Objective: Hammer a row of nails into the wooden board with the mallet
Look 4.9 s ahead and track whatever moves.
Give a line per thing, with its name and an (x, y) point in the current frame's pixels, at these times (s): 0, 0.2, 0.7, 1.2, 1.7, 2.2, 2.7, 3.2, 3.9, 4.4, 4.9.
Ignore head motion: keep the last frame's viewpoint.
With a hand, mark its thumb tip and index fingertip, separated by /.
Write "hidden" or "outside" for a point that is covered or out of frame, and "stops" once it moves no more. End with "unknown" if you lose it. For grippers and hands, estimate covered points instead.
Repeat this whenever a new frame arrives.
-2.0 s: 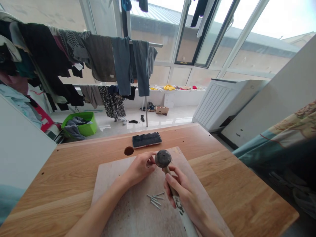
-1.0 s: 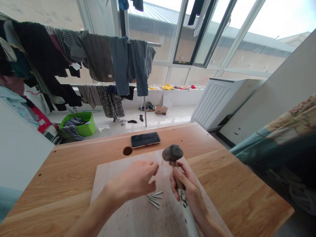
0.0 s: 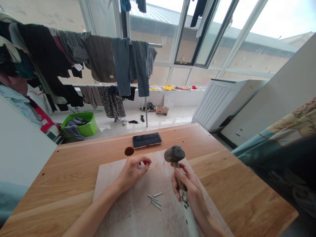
rubber mallet: (180, 180) (179, 180) (167, 181) (164, 184) (167, 182) (175, 179) (173, 179) (173, 179) (164, 184) (155, 189) (154, 190)
steel nail: (158, 194) (158, 194) (158, 194) (158, 194) (158, 194) (151, 185) (146, 177) (140, 170) stops
left hand: (147, 165)/(150, 165) (148, 167)/(150, 168) (147, 167)/(151, 162) (146, 168)/(152, 162) (148, 170)/(150, 160) (159, 201)/(163, 199) (156, 202)/(154, 199) (134, 172)/(138, 176) (139, 170)/(144, 163) (137, 171)/(144, 163) (139, 171)/(143, 167)
right hand: (175, 167)/(172, 167) (175, 168)/(172, 169) (162, 170)/(160, 169) (158, 175)/(157, 175) (164, 172)/(161, 171) (171, 165)/(169, 168) (169, 166)/(167, 169) (169, 167)/(166, 168) (160, 173)/(157, 172) (150, 181)/(147, 179) (150, 182)/(146, 181)

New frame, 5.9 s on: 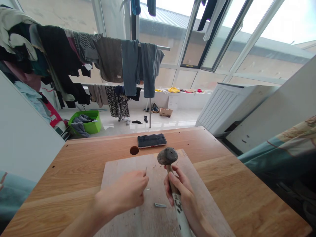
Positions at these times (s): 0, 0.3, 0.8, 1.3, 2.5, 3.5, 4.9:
rubber mallet: (173, 183) (173, 183) (172, 183) (172, 183) (158, 185) (149, 190) (173, 179)
steel nail: (147, 190) (135, 174) (140, 167) (139, 170) (138, 167) hidden (131, 173)
left hand: (136, 192)/(141, 195) (124, 176)/(135, 175) (135, 172)/(141, 172) (134, 172)/(140, 175) (137, 172)/(142, 168) (138, 171)/(139, 169) (142, 195)/(146, 200)
right hand: (169, 171)/(165, 170) (169, 171)/(165, 171) (168, 171)/(164, 170) (168, 171)/(164, 170) (153, 173)/(151, 174) (145, 181)/(142, 181) (171, 165)/(168, 166)

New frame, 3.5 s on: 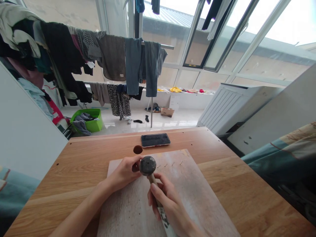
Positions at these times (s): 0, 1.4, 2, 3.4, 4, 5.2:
rubber mallet: (156, 190) (180, 179) (177, 180) (146, 190) (173, 178) (169, 180)
steel nail: (163, 207) (163, 207) (163, 207) (163, 207) (163, 207) (132, 168)
left hand: (142, 171)/(143, 168) (147, 194)/(152, 200) (128, 173)/(133, 183) (137, 170)/(141, 162) (138, 184)/(140, 183) (126, 171)/(131, 175)
right hand: (152, 181)/(147, 180) (177, 165)/(174, 166) (174, 166)/(170, 168) (140, 184)/(138, 184) (169, 166)/(164, 166) (165, 167)/(162, 168)

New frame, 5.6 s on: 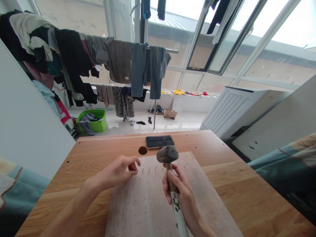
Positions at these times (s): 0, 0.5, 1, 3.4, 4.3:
rubber mallet: (172, 182) (150, 191) (147, 192) (202, 204) (202, 204)
wooden board: (165, 196) (165, 196) (165, 196) (216, 197) (182, 199)
steel nail: (143, 171) (143, 171) (143, 171) (143, 171) (158, 161)
steel nail: (137, 170) hidden hidden (180, 160) hidden
left hand: (136, 172)/(139, 168) (138, 173)/(139, 170) (138, 173)/(138, 171) (181, 219)/(182, 202) (156, 163)/(157, 160)
right hand: (168, 170)/(164, 169) (147, 189)/(140, 182) (142, 192)/(138, 187) (274, 213)/(259, 201) (191, 156)/(186, 157)

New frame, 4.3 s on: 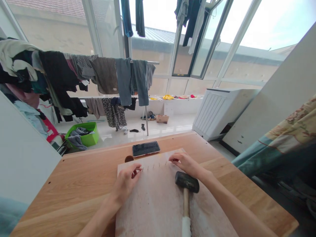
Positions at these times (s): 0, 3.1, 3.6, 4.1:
rubber mallet: (186, 200) (186, 200) (151, 195) (114, 189)
left hand: (140, 172)/(142, 169) outside/(131, 230) unknown

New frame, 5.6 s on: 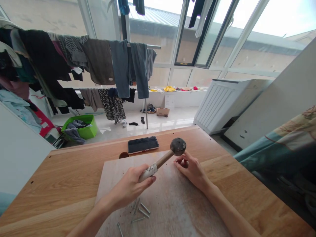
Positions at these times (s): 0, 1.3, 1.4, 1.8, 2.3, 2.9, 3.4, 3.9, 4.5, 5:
rubber mallet: (163, 160) (151, 155) (151, 154) (151, 155) (151, 155) (151, 156) (154, 166) (152, 166) (127, 148) (127, 151)
steel nail: (145, 208) hidden hidden hidden (167, 163) (166, 164) hidden hidden (165, 165) (165, 165)
left hand: (155, 177)/(148, 183) (142, 172)/(136, 176) (143, 172)/(136, 176) (143, 172)/(135, 176) (143, 172)/(136, 176) (143, 172)/(136, 176) (140, 182)/(135, 185) (135, 181)/(130, 184) (114, 165)/(108, 169) (111, 167)/(107, 171)
right hand: (177, 163)/(177, 161) (139, 219)/(145, 221) (139, 220)/(144, 223) (143, 217)/(142, 220) (170, 163)/(168, 165) (168, 163)/(167, 166) (168, 163)/(166, 162) (166, 168)/(169, 151) (134, 218)/(131, 217) (131, 216)/(133, 219)

